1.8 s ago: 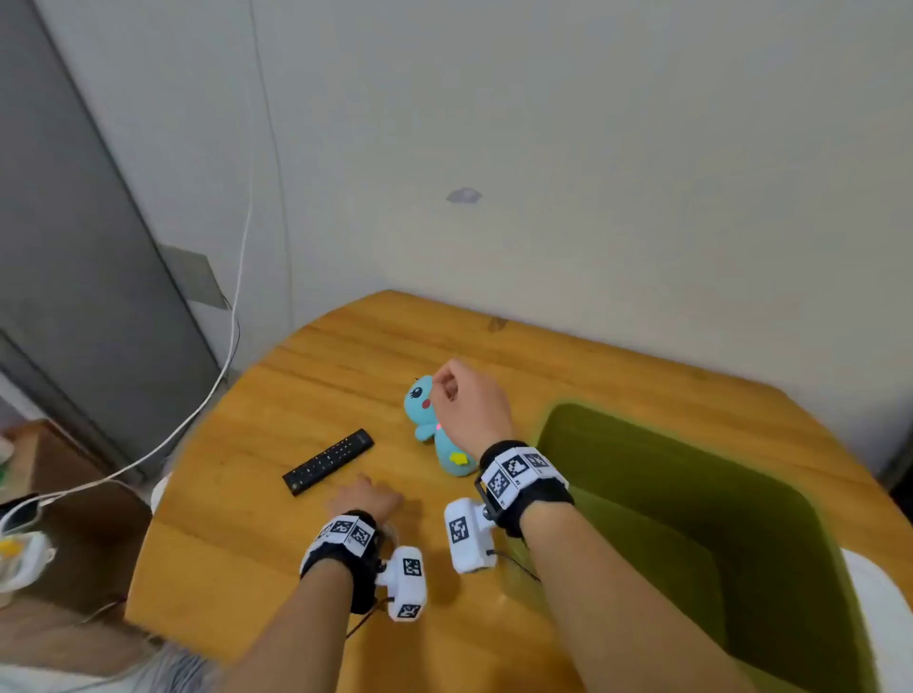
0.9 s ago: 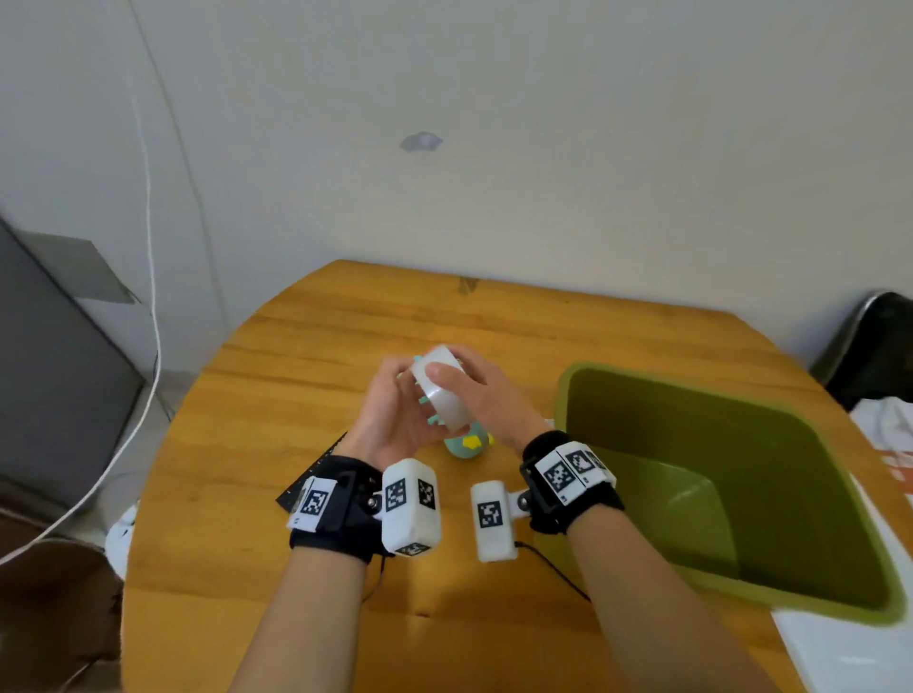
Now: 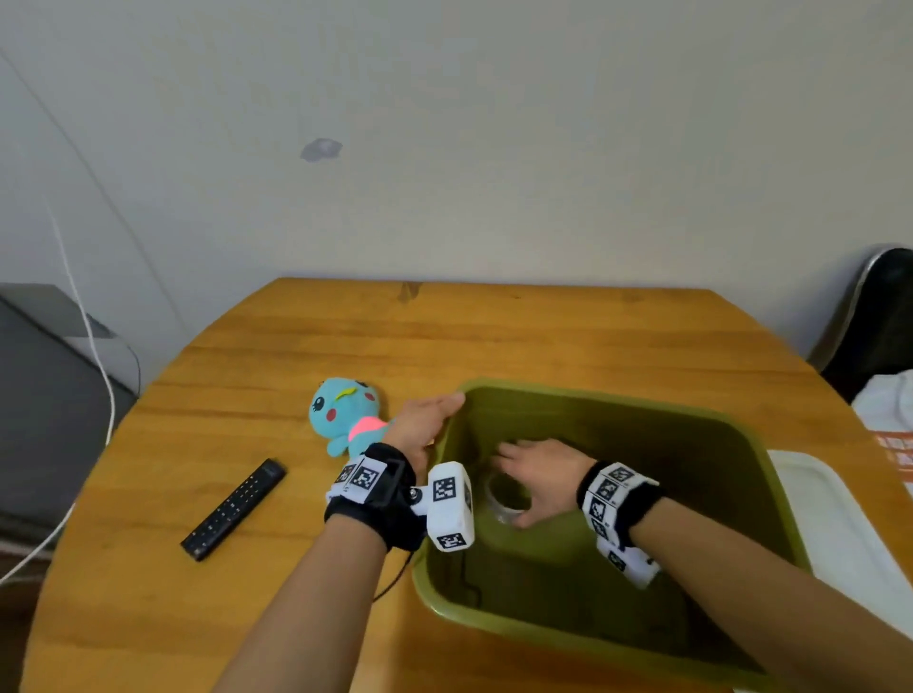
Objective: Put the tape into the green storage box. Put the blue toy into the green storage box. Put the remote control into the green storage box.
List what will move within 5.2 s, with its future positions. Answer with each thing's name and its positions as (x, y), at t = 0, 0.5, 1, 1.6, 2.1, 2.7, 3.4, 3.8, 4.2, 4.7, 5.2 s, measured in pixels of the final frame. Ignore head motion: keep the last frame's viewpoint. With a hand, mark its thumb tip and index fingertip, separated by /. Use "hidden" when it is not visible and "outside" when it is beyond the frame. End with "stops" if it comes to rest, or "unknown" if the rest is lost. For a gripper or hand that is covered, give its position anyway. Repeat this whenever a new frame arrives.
roll of clear tape: (506, 496) (488, 487) (496, 478) stops
blue plush toy: (351, 419) (351, 419) (351, 419) (355, 405) (446, 336) (584, 415) (589, 508) (596, 506) (612, 505) stops
black remote control: (233, 509) (233, 509) (233, 509) (233, 509) (233, 509) (233, 509) (233, 509) (233, 509) (233, 509) (252, 499) (319, 406)
left hand: (465, 399)/(466, 407) (462, 399)/(461, 407) (357, 428)/(361, 433) (367, 414)/(377, 422) (427, 377)/(439, 346) (467, 381)/(475, 395) (458, 398)/(473, 382) (451, 400)/(462, 389) (304, 423)/(307, 410) (252, 515)/(235, 492) (326, 403)/(314, 384)
right hand: (510, 524)/(492, 461) (490, 506)/(467, 454) (496, 410)/(493, 411) (548, 325)/(534, 329) (444, 297)/(465, 284) (568, 437)/(567, 368) (599, 512)/(583, 473) (599, 489)/(611, 461) (542, 389)/(543, 397) (402, 331)/(400, 337) (377, 344)/(377, 349)

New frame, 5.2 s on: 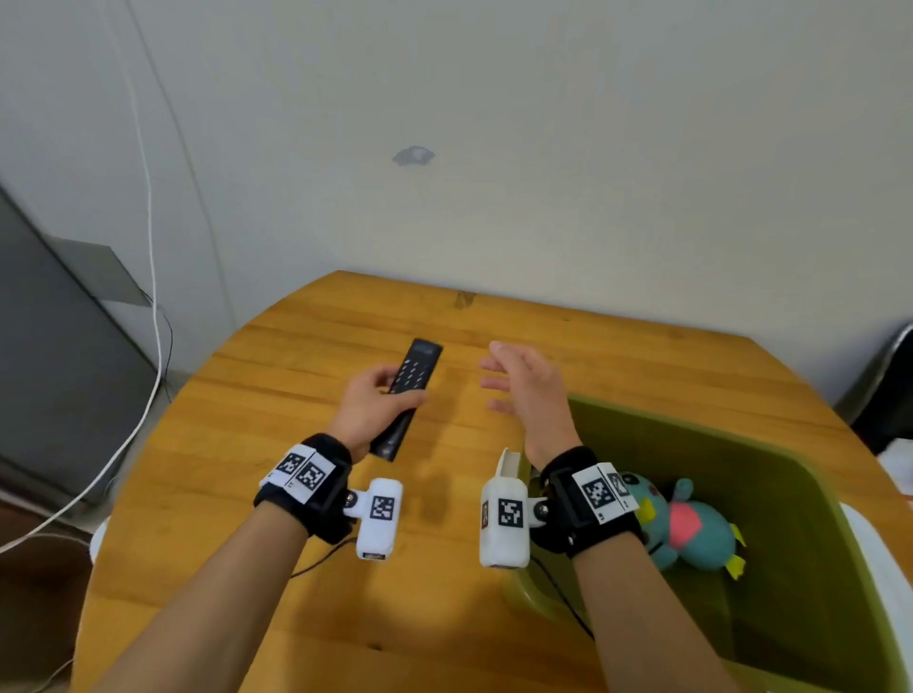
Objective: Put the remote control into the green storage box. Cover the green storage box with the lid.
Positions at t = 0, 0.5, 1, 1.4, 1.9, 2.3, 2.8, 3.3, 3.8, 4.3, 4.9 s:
black remote control: (407, 397) (649, 409) (629, 494) (578, 566) (565, 579) (581, 586) stops
white box lid: (882, 586) (882, 586) (882, 586) (882, 586) (882, 586) (882, 586) (882, 586) (882, 586) (882, 586) outside outside
left hand: (426, 394)/(412, 375) (617, 376)/(614, 368) (551, 413)/(548, 412) (539, 421)/(531, 410) (534, 418)/(533, 408) (531, 418)/(530, 407) (535, 419)/(527, 406) (675, 415)/(647, 384) (864, 486)/(801, 480) (820, 479)/(803, 470) (810, 408)/(800, 413)
right hand: (496, 344)/(490, 349) (646, 352)/(644, 369) (623, 504)/(621, 467) (595, 587)/(602, 560) (584, 601)/(595, 568) (573, 545)/(604, 539) (672, 477)/(683, 506) outside (860, 592)/(863, 590) (850, 602)/(871, 601) outside

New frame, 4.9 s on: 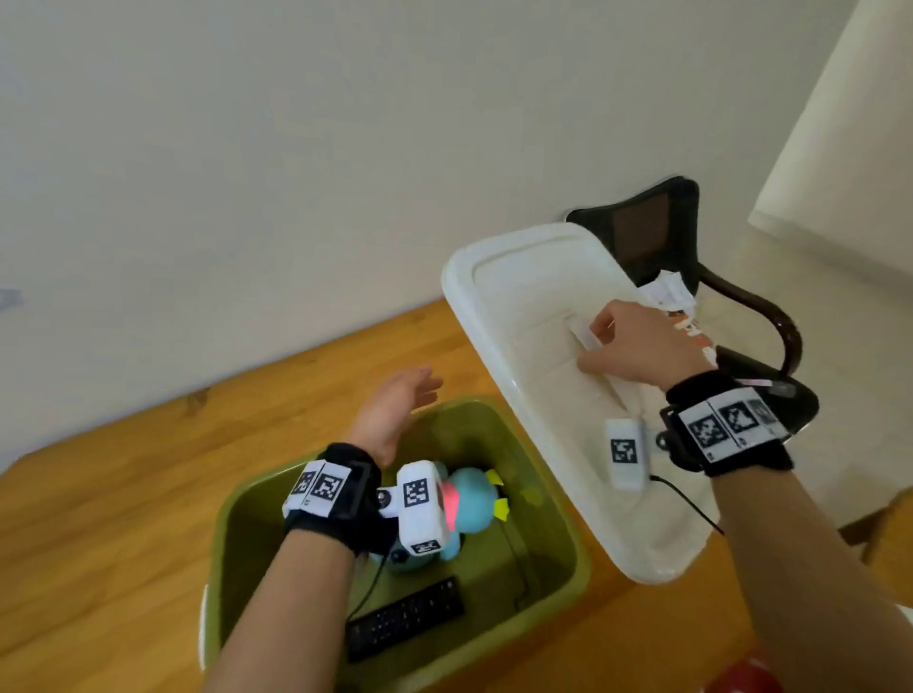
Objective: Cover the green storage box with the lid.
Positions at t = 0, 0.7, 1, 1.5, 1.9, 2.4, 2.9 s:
white box lid: (592, 386) (223, 681) (295, 632) (317, 638) (338, 615) (316, 650) (298, 664)
left hand: (431, 366)/(441, 369) (186, 529)/(215, 524) (228, 567)/(243, 555) (246, 571)/(246, 592) (242, 569)/(218, 615) (238, 570)/(215, 623) (240, 568)/(207, 629)
right hand: (580, 358)/(595, 334) (371, 543)/(350, 520) (379, 548)/(353, 531) (388, 542)/(362, 532) (383, 525)/(376, 492) (506, 460)/(538, 431) (509, 470)/(535, 465)

